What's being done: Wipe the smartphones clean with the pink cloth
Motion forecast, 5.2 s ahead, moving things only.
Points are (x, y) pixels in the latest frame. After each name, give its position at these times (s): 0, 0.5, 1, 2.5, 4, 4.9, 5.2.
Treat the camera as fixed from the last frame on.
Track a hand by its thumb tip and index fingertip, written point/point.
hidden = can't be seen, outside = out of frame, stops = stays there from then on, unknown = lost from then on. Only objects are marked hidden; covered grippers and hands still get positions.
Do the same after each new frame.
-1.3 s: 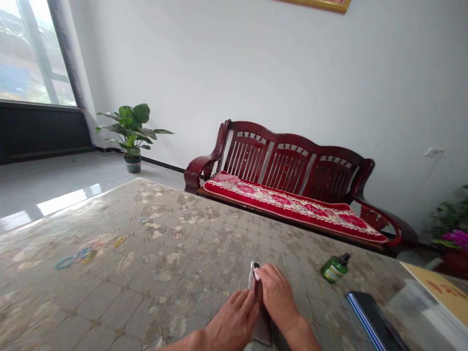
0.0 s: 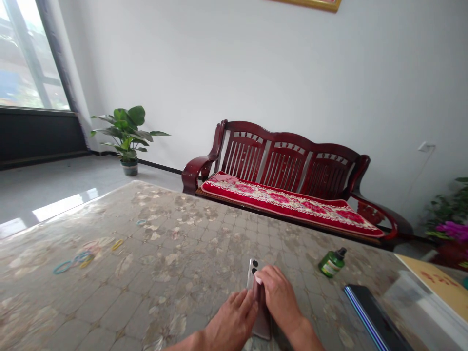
rose-gold smartphone with black screen: (259, 296) (258, 296) (259, 296) (253, 285) (256, 275) (248, 265) (244, 263)
small pink cloth: (258, 278) (259, 291) (260, 272) (261, 258) (278, 252) (272, 256) (253, 260)
left hand: (247, 326)/(258, 303) (248, 323)/(258, 303) (249, 327)/(258, 304) (248, 313)/(245, 283) (241, 282)/(244, 278) (236, 267)/(241, 266) (237, 266)/(242, 266)
right hand: (264, 279)/(256, 283) (266, 295)/(258, 300) (262, 275)/(255, 280) (267, 261)/(260, 258) (280, 254)/(276, 250) (275, 260)/(267, 251) (257, 263)/(249, 254)

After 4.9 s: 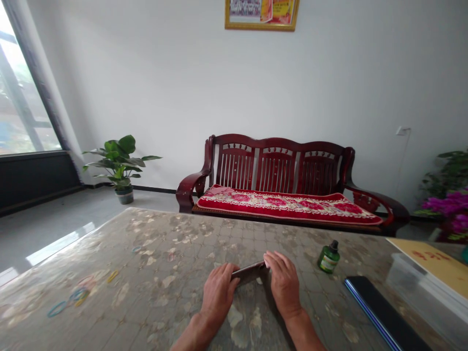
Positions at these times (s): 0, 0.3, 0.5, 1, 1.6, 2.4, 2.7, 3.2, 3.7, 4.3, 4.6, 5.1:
rose-gold smartphone with black screen: (246, 274) (241, 273) (247, 272) (251, 269) (252, 265) (254, 259) (255, 260) (246, 260) (244, 280) (243, 281) (246, 280) (248, 277)
small pink cloth: (268, 261) (249, 268) (266, 261) (271, 256) (272, 257) (273, 252) (270, 257) (256, 257) (253, 274) (239, 277) (259, 269) (271, 263)
left hand: (234, 279)/(239, 277) (234, 278)/(240, 277) (234, 278)/(239, 277) (235, 276)/(239, 275) (252, 265)/(252, 266) (251, 261)/(248, 265) (252, 260)/(250, 258) (245, 261)/(245, 265) (234, 282)/(236, 284) stops
right hand: (271, 265)/(262, 257) (254, 271)/(245, 263) (269, 263)/(261, 257) (274, 259)/(268, 253) (275, 258)/(268, 253) (272, 256)/(269, 247) (266, 257)/(265, 248) (258, 261)/(250, 253) (258, 276)/(248, 268) (247, 282)/(236, 270) (263, 274)/(254, 262) (276, 264)/(270, 257)

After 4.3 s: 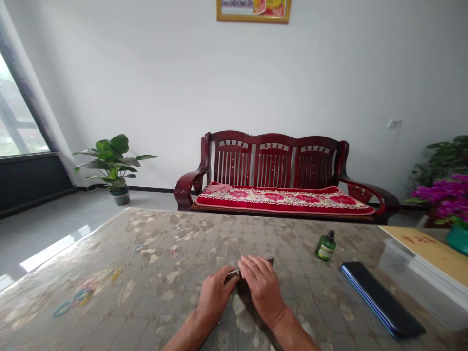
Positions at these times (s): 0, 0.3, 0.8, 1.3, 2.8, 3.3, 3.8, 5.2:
rose-gold smartphone with black screen: (245, 272) (248, 271) (250, 269) (255, 277) (257, 287) stops
small pink cloth: (242, 268) (260, 260) (272, 254) (277, 254) (257, 260) (255, 259) (256, 264) (261, 263)
left hand: (235, 277)/(239, 275) (236, 276)/(237, 278) (234, 275)/(236, 276) (242, 288)/(247, 283) (260, 325)/(263, 297) (262, 328)/(268, 307) (263, 325)/(266, 308) (265, 325)/(266, 306)
right hand: (249, 273)/(238, 262) (265, 264)/(255, 253) (276, 255)/(270, 249) (278, 252)/(275, 248) (263, 261)/(254, 259) (260, 263)/(251, 259) (262, 269)/(254, 268) (269, 270)/(256, 263)

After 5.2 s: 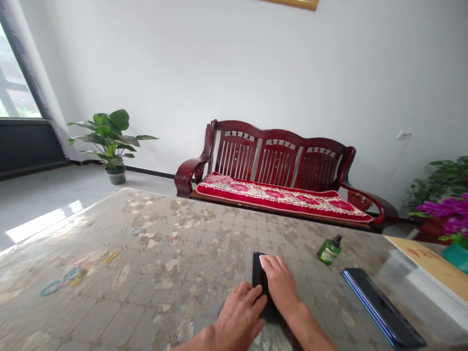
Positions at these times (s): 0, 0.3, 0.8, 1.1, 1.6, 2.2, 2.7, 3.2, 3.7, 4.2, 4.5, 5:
small pink cloth: (263, 259) (263, 262) (265, 256) (263, 271) (257, 270) (258, 272) (262, 273) (266, 261) (265, 258) (261, 258) (260, 271) (255, 264)
left hand: (266, 323)/(267, 303) (266, 324)/(266, 303) (266, 324)/(267, 302) (266, 323)/(267, 303) (265, 324)/(264, 309) (264, 324)/(264, 305) (264, 323)/(264, 304) (262, 321)/(265, 304) (262, 320)/(265, 303) (260, 319)/(265, 303) stops
right hand: (270, 267)/(258, 259) (272, 272)/(258, 260) (274, 264)/(258, 254) (272, 280)/(258, 269) (265, 277)/(252, 273) (266, 282)/(253, 273) (268, 283)/(256, 273) (270, 268)/(260, 264) (269, 263)/(257, 256) (258, 266)/(256, 258) (266, 277)/(258, 277) (261, 269)/(254, 272)

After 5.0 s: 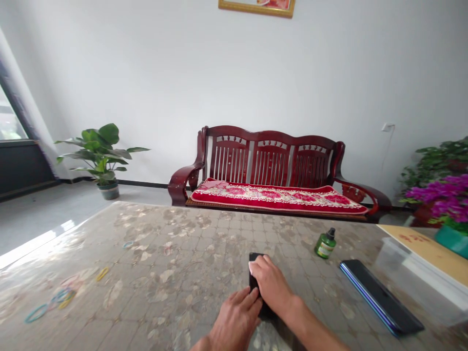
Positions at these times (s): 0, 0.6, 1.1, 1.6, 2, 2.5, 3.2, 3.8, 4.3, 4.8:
small pink cloth: (252, 266) (257, 274) (264, 262) (262, 258) (255, 266) (252, 276) (259, 274) (262, 275) (266, 279) (262, 263)
right hand: (258, 270)/(251, 274) (265, 281)/(254, 279) (271, 267)/(262, 267) (255, 268)/(257, 256) (259, 274)/(254, 276) (257, 281)/(250, 286) (266, 281)/(259, 277) (267, 280)/(260, 278) (274, 286)/(262, 282) (269, 268)/(259, 269)

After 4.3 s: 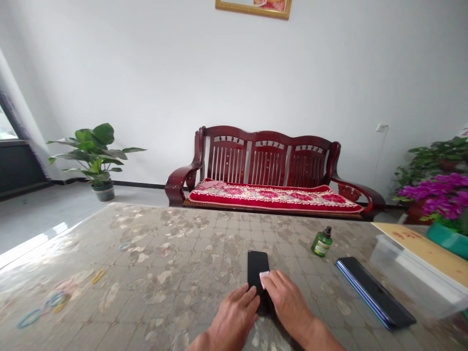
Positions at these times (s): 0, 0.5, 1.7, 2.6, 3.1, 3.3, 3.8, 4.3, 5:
small pink cloth: (264, 278) (260, 262) (257, 253) (262, 284) (262, 283) (265, 278) (268, 269) (260, 277) (262, 270)
left hand: (254, 315)/(261, 304) (253, 315)/(260, 303) (256, 312)/(261, 301) (240, 285)/(258, 277) (247, 280)/(266, 264) (238, 284)/(250, 261) (252, 306)/(246, 272) (249, 318)/(258, 299) (253, 324)/(261, 300)
right hand: (272, 285)/(260, 281) (267, 267)/(258, 269) (251, 259)/(251, 251) (264, 291)/(258, 289) (267, 289)/(259, 288) (271, 283)/(262, 285) (273, 272)/(265, 270) (267, 286)/(256, 283) (269, 274)/(259, 276)

